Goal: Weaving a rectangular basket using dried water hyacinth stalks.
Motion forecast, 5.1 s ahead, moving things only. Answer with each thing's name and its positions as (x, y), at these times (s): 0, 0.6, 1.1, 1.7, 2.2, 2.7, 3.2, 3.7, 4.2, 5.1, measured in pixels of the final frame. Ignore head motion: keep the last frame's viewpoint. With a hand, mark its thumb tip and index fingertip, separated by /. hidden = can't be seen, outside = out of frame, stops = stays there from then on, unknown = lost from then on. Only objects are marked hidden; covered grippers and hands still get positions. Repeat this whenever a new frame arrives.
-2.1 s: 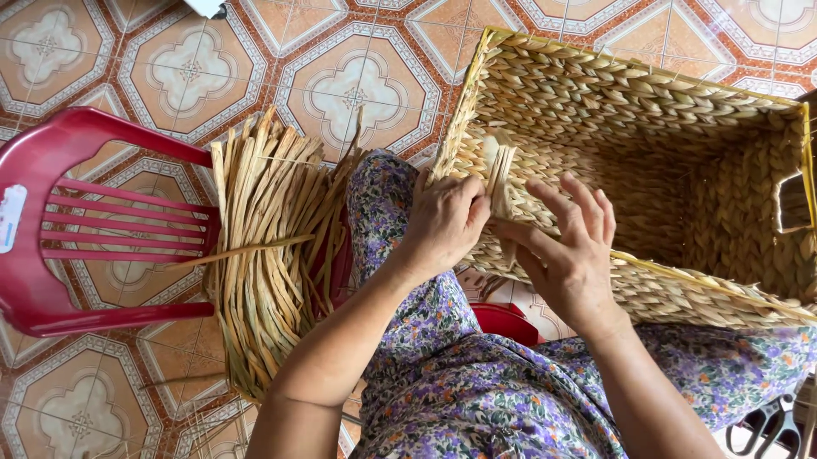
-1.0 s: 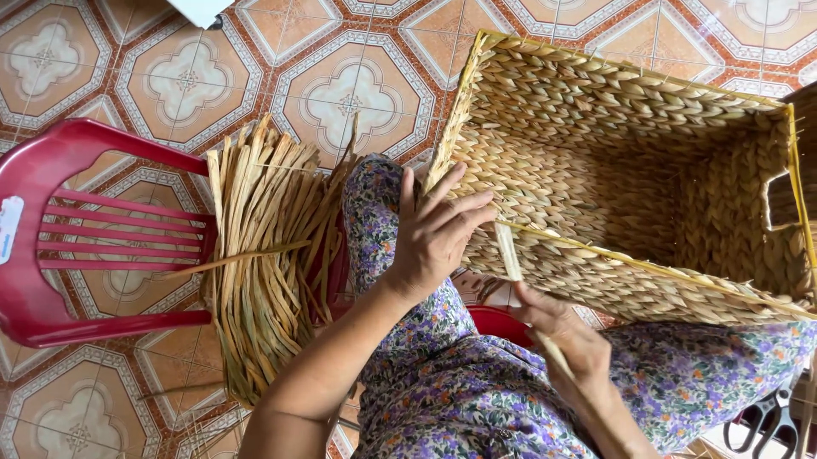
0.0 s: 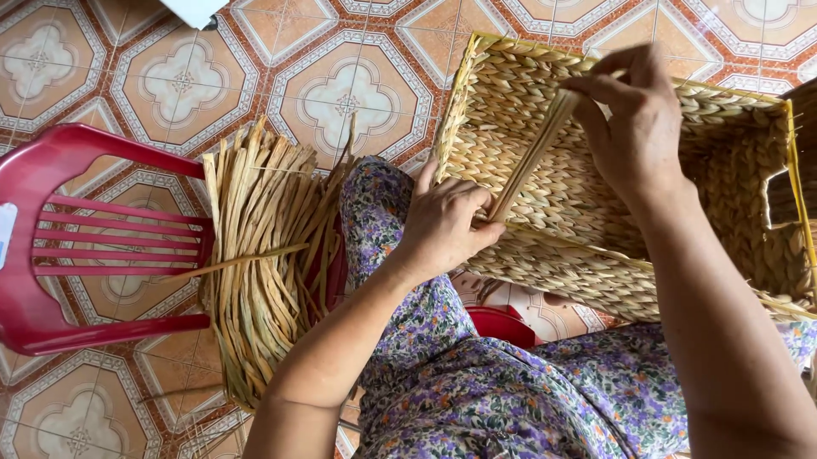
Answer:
dried water hyacinth strip: (543, 138) (553, 138) (543, 144) (517, 184) (506, 319) (599, 299) (512, 339) (563, 128) (557, 153) (525, 171)
left hand: (503, 228)/(484, 214) (511, 230)/(497, 218) (502, 232)/(491, 206) (488, 209)/(487, 212) (491, 205)/(484, 213) (496, 227)/(498, 214) (486, 217)/(509, 220) (503, 225)/(497, 219) (507, 228)/(496, 217) (503, 234)/(498, 202)
right hand: (573, 94)/(575, 82) (574, 100)/(570, 96) (564, 100)/(554, 99) (535, 238)/(534, 207) (554, 324)/(541, 286) (598, 306)/(580, 291) (486, 303)/(487, 279) (595, 95)/(653, 22) (589, 103)/(580, 91) (529, 145)/(516, 162)

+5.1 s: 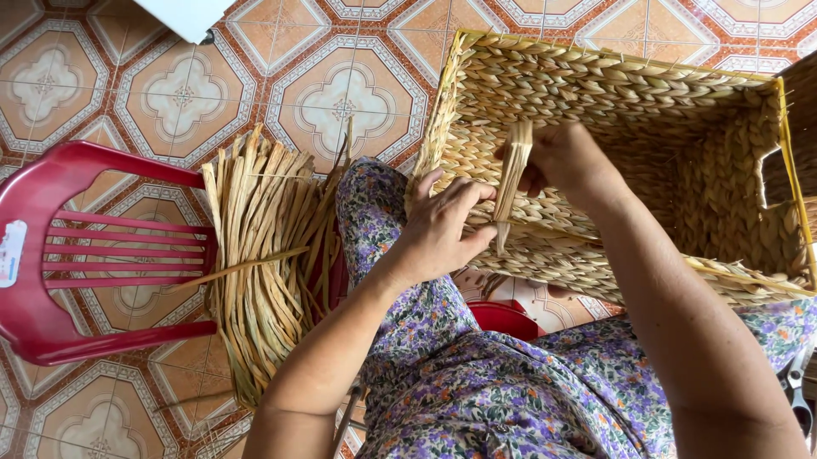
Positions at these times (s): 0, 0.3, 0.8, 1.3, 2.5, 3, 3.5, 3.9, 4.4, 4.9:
dried water hyacinth strip: (514, 166) (507, 190) (593, 313) (636, 283) (563, 160) (554, 159) (538, 181) (533, 211) (556, 288) (601, 277)
left hand: (495, 229)/(488, 198) (505, 209)/(490, 211) (508, 206)/(491, 209) (507, 222)/(508, 206) (531, 231)/(519, 215) (520, 232)/(505, 220) (521, 238)/(508, 205) (524, 213)/(506, 214) (522, 210)/(509, 208) (515, 216)/(504, 207)
right hand: (518, 139)/(507, 157) (542, 202)/(542, 181) (619, 353)/(629, 343) (616, 286)/(581, 268) (609, 132)/(617, 119) (578, 124)/(574, 121) (555, 150)/(548, 145) (572, 234)/(560, 207) (585, 311)/(575, 290) (609, 288)/(596, 281)

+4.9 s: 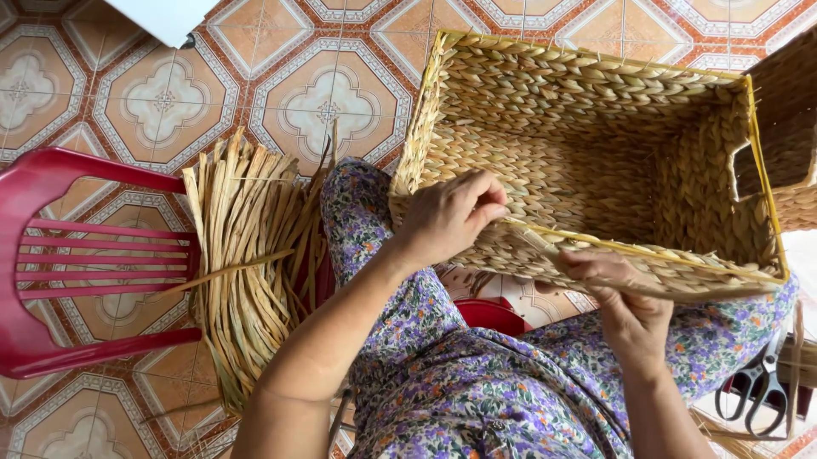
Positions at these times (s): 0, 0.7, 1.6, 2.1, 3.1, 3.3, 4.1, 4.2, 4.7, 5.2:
dried water hyacinth strip: (587, 270) (592, 165) (534, 163) (519, 200) (544, 256) (552, 269) (566, 163) (565, 162) (556, 171) (537, 200)
left hand: (502, 212)/(491, 204) (485, 225)/(511, 215) (508, 226)/(494, 200) (513, 217)/(500, 211) (508, 224)/(515, 211) (505, 220)/(520, 217) (529, 222)/(524, 205) (537, 221)/(523, 209) (529, 228)/(510, 215) (521, 222)/(514, 207)
right hand: (596, 281)/(583, 274) (557, 189)/(558, 181) (551, 132)/(539, 129) (534, 192)/(528, 180) (558, 270)/(546, 257) (594, 305)/(582, 299) (589, 134)/(577, 113) (590, 146)/(581, 127) (573, 146)/(566, 141) (550, 194)/(541, 187)

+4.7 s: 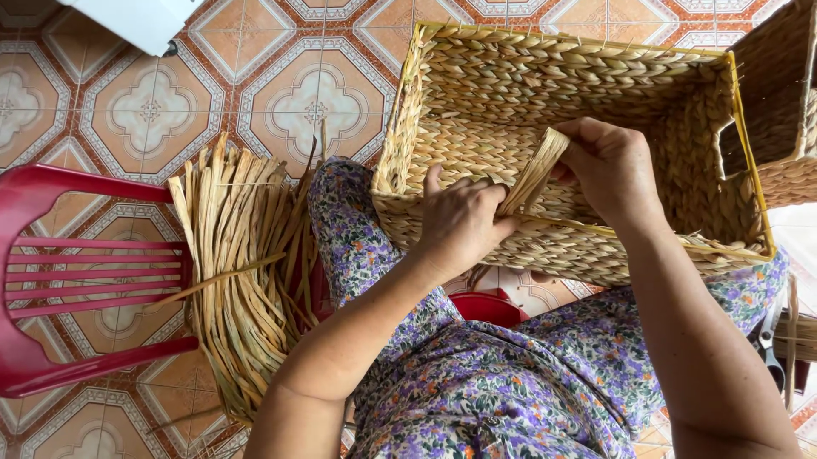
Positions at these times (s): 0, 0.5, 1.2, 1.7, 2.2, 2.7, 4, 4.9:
dried water hyacinth strip: (539, 166) (522, 196) (523, 268) (588, 272) (560, 273) (537, 170) (523, 204) (574, 260)
left hand: (516, 224)/(496, 213) (507, 219)/(499, 204) (505, 198)/(494, 206) (503, 211)/(498, 197) (491, 211)/(511, 216) (519, 217)/(504, 212) (513, 208)/(500, 210) (514, 216)/(516, 210)
right hand: (554, 140)/(548, 136) (536, 189)/(526, 183) (532, 307)/(532, 297) (568, 268)/(553, 257) (531, 246)/(528, 232) (551, 141)/(533, 117) (529, 238)/(541, 208) (590, 277)/(579, 272)

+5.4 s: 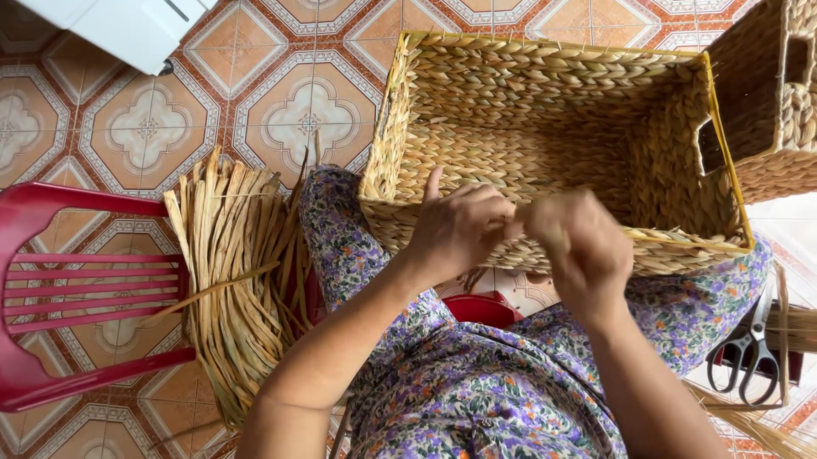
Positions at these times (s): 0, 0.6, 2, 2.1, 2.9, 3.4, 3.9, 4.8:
woven basket with yellow wire rim: (555, 153) (554, 158) (550, 158) (544, 162) (547, 152) (547, 162) (543, 156) (541, 163)
dried water hyacinth strip: (539, 223) (532, 180) (537, 161) (533, 154) (516, 145) (515, 146) (512, 148) (519, 156)
black-handled scissors: (751, 347) (751, 347) (751, 347) (751, 347) (744, 337) (669, 357) (554, 293) (668, 262)
left hand: (521, 230)/(505, 219) (513, 223)/(505, 212) (507, 210)/(498, 218) (504, 209)/(497, 217) (497, 197)/(488, 192) (499, 202)/(488, 194) (497, 209)/(486, 197) (498, 214)/(489, 202)
right hand: (537, 217)/(534, 210) (559, 154)/(552, 136) (538, 212)/(542, 202) (557, 202)/(560, 195) (723, 362)/(748, 358) (657, 371)/(676, 334) (540, 320)/(558, 277) (616, 291)/(640, 254)

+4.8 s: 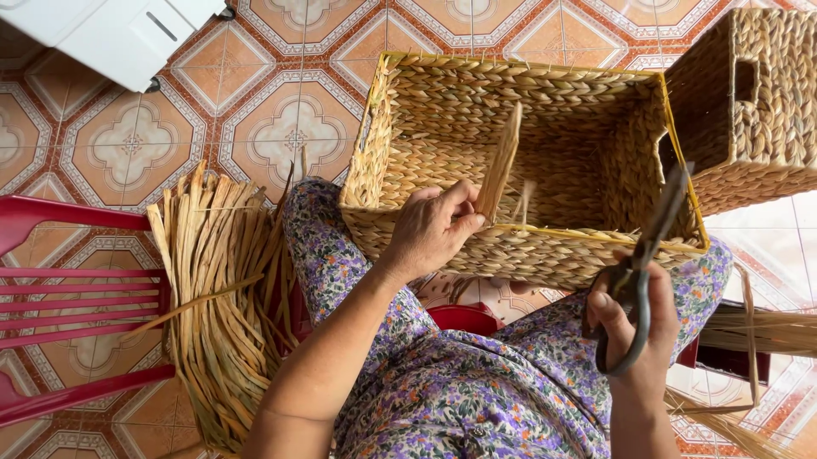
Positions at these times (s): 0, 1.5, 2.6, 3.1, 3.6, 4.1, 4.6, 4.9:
dried water hyacinth strip: (502, 162) (492, 148) (503, 198) (504, 199) (500, 215) (503, 213) (522, 253) (542, 253)
black-handled scissors: (641, 261) (724, 324) (702, 318) stops
left hand: (483, 218)/(474, 206) (483, 202)/(473, 198) (497, 230)/(486, 206) (495, 235)/(481, 224) (494, 228)/(485, 213) (496, 212)/(483, 219) (496, 220)/(483, 215) (496, 233)/(498, 220)
right hand: (595, 291)/(618, 256) (693, 335)/(732, 332) (521, 174)/(505, 155) (511, 181)/(503, 171) (508, 213)/(495, 186) (501, 254)/(503, 241) (520, 257)/(511, 243) (557, 268)/(550, 258)

